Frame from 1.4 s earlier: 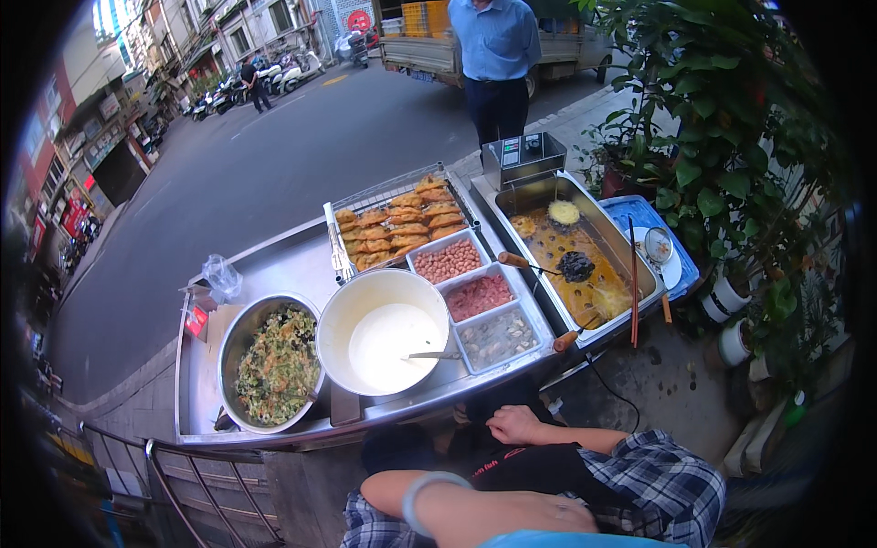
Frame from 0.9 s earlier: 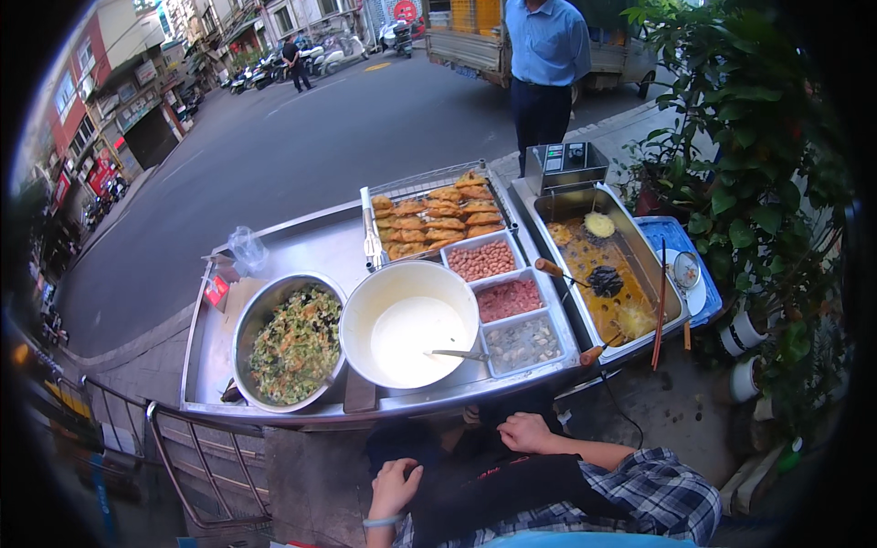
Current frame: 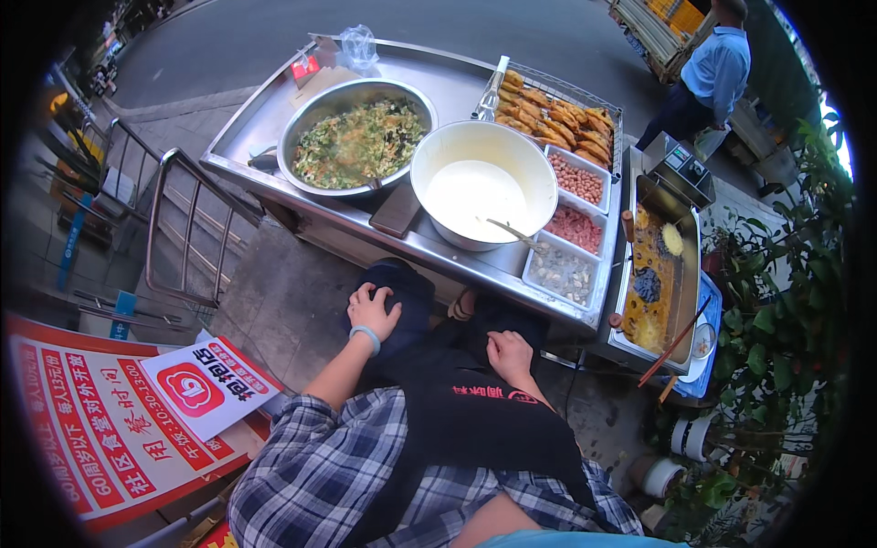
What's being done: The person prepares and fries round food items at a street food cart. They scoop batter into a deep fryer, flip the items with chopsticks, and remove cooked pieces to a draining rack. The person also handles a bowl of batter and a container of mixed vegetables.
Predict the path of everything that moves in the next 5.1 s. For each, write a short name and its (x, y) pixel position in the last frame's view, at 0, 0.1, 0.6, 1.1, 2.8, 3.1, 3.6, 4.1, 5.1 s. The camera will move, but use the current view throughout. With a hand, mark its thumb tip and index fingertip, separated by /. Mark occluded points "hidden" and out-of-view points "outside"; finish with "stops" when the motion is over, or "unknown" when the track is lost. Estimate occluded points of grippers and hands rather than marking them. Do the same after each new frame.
left hand: (397, 307)/(388, 295) (400, 307)/(391, 293) (400, 301)/(391, 288) (402, 299)/(392, 289) (399, 300)/(386, 296) (391, 298)/(378, 294) (382, 304)/(370, 294) (380, 351)/(386, 323) (381, 351)/(396, 329)

